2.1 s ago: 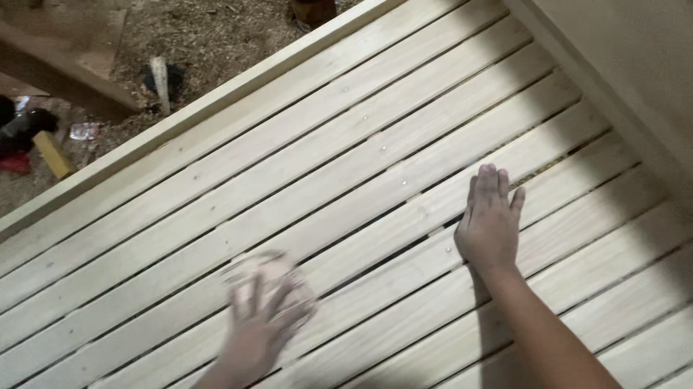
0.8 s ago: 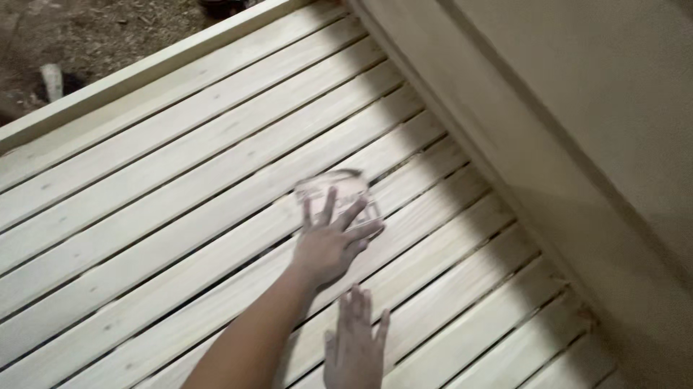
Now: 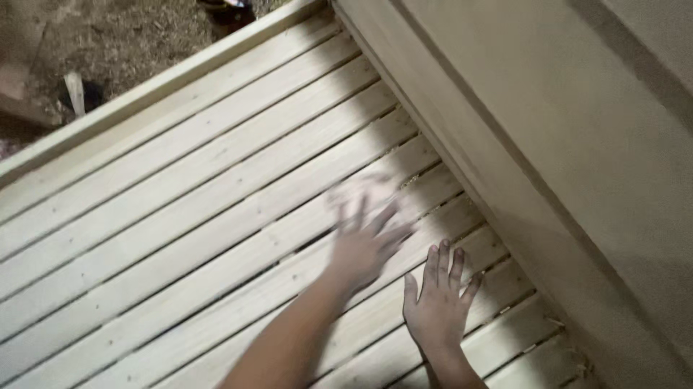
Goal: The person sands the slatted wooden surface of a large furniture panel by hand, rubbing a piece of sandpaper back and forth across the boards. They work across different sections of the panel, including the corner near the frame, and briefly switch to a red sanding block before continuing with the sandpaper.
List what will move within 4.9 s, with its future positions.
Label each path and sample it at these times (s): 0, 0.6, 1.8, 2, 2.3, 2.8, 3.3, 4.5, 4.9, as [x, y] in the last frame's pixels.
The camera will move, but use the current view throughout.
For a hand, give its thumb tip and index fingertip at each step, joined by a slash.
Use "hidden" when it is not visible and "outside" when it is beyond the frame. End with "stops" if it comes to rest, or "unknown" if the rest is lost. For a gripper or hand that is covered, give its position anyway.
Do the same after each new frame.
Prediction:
folded printed sandpaper: [368, 206] [264, 268] [254, 275] outside [106, 370] outside outside outside outside
left hand: [395, 251]/[406, 229] [304, 305]/[315, 278] [290, 308]/[299, 283] outside [152, 352]/[136, 334] outside outside outside outside
right hand: [412, 276]/[439, 247] [418, 275]/[439, 245] [377, 302]/[405, 269] [365, 302]/[398, 272] [294, 335]/[318, 296] [287, 337]/[311, 296] [285, 344]/[305, 302] [303, 344]/[325, 304] [295, 344]/[320, 301]

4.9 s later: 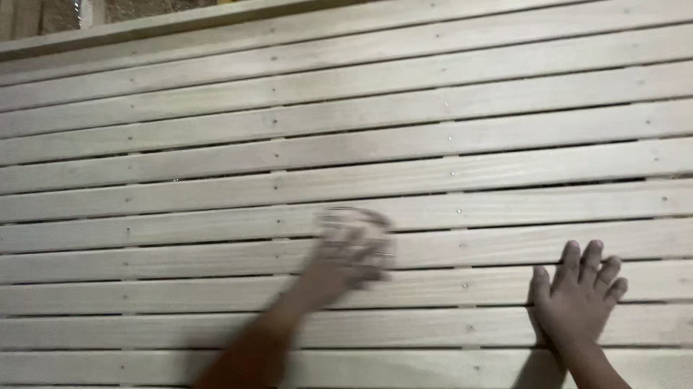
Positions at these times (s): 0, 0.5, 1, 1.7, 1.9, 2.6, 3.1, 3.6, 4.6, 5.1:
folded printed sandpaper: [356, 240] [387, 237] [400, 237] [317, 244] [464, 230] [446, 224] [538, 223] [668, 205] [606, 213] [645, 234]
left hand: [371, 283]/[392, 267] [406, 287]/[421, 274] [421, 290]/[439, 272] [346, 292]/[365, 266] [485, 282]/[503, 261] [466, 283]/[496, 265] [557, 284]/[586, 261] outside [629, 262]/[634, 253] [671, 289]/[678, 275]
right hand: [540, 269]/[578, 244] [542, 270]/[581, 244] [545, 271]/[583, 245] [541, 266]/[580, 244] [523, 260]/[552, 235] [666, 312]/outside [657, 308]/outside [637, 307]/[683, 285] outside [691, 323]/outside

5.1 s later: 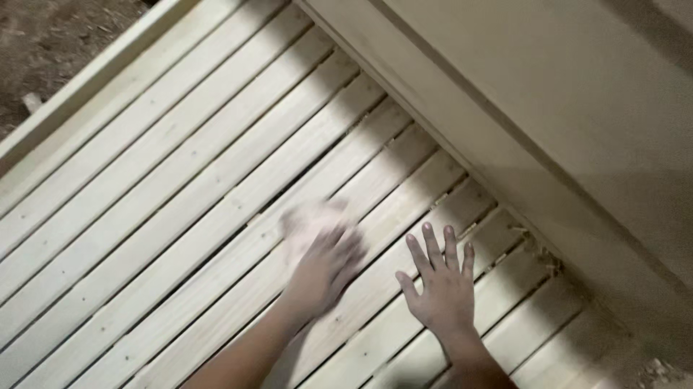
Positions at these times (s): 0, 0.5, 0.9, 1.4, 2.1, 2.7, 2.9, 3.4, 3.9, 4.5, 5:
folded printed sandpaper: [319, 234] [381, 196] [411, 171] [367, 203] [176, 382] [210, 353] [205, 357] [219, 347] [299, 278] [173, 382] outside
left hand: [359, 265]/[366, 245] [419, 229]/[427, 211] [449, 193]/[462, 172] [411, 235]/[416, 216] outside/[233, 375] [250, 383]/[260, 357] [249, 384]/[257, 359] [266, 370]/[269, 343] [340, 299]/[344, 276] [218, 383]/[217, 361] outside
right hand: [398, 273]/[409, 235] [396, 271]/[438, 229] [402, 270]/[443, 227] [399, 260]/[438, 219] [357, 337]/[377, 298] [359, 346]/[376, 305] [357, 346]/[373, 306] [360, 344]/[378, 302] [363, 337]/[382, 294] [280, 366]/[298, 318] [258, 381]/[268, 331]

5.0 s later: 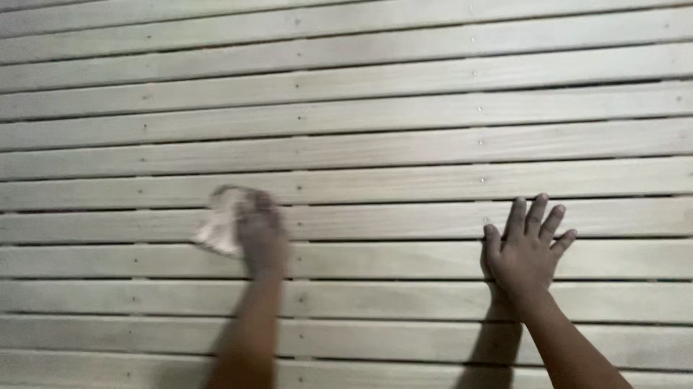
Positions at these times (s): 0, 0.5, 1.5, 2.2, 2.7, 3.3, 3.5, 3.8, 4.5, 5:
folded printed sandpaper: [233, 221] [213, 197] [427, 207] [537, 206] [527, 202] [585, 196] [681, 196] [600, 197] outside [653, 195]
left hand: [283, 200]/[278, 199] [277, 185]/[270, 176] [441, 252]/[446, 238] [560, 250]/[562, 236] [544, 249]/[545, 238] [597, 246]/[600, 236] [692, 249]/outside [614, 245]/[619, 238] outside [676, 247]/[684, 240]
right hand: [490, 226]/[524, 196] [493, 229]/[528, 200] [496, 230]/[524, 199] [607, 269]/[632, 239] [585, 268]/[621, 238] outside outside outside outside outside

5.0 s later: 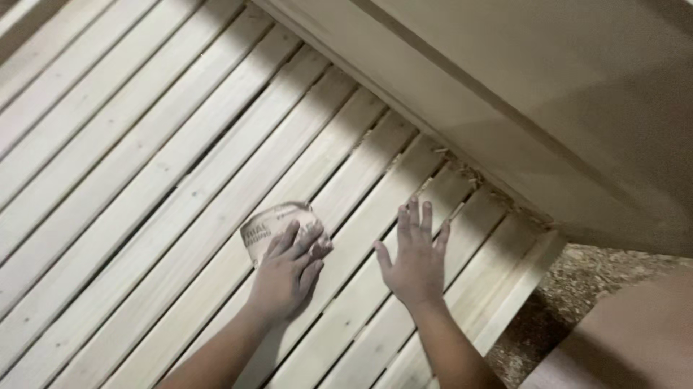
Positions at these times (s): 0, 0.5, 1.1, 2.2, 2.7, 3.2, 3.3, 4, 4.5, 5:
folded printed sandpaper: [283, 236] [332, 182] [224, 291] [311, 259] [396, 152] [386, 163] [371, 187] [323, 240] [310, 240] [310, 243]
left hand: [329, 256]/[337, 238] [368, 212]/[373, 185] [270, 320]/[275, 292] [359, 286]/[366, 258] [431, 188]/[429, 161] [423, 195]/[418, 178] [413, 210]/[413, 188] [371, 263]/[376, 235] [357, 265]/[354, 237] [363, 260]/[356, 230]
right hand: [377, 243]/[406, 207] [384, 240]/[412, 204] [355, 268]/[386, 234] [422, 248]/[445, 212] [425, 250]/[451, 216] [420, 252]/[445, 219] [418, 251]/[444, 217] [421, 246]/[448, 211] [426, 234]/[449, 202] [364, 278]/[378, 240]

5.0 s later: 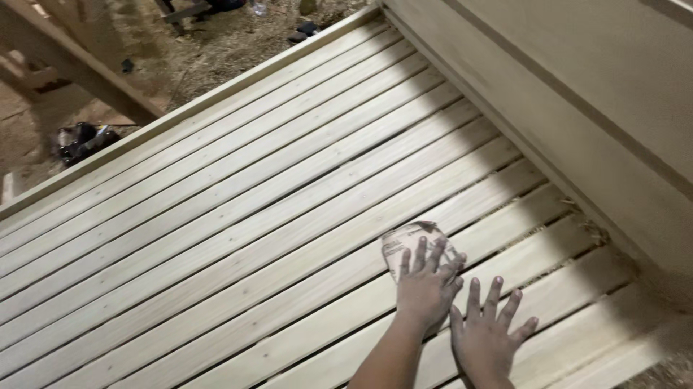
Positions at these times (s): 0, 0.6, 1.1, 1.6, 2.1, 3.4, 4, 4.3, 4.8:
folded printed sandpaper: [418, 252] [373, 285] [422, 304] [513, 232] [474, 251] [378, 295] [351, 304] [381, 286] [313, 315]
left hand: [461, 282]/[461, 256] [414, 308]/[416, 284] [420, 307]/[419, 284] [320, 347]/[309, 319] [324, 341]/[314, 315] outside/[245, 363] [255, 387]/[245, 361] stops
right hand: [451, 308]/[476, 278] [429, 311]/[457, 269] [467, 290]/[442, 268] [474, 255]/[468, 225] [430, 278]/[430, 243] [349, 326]/[346, 296] [325, 340]/[320, 308] [358, 316]/[350, 290] [308, 356]/[298, 329]

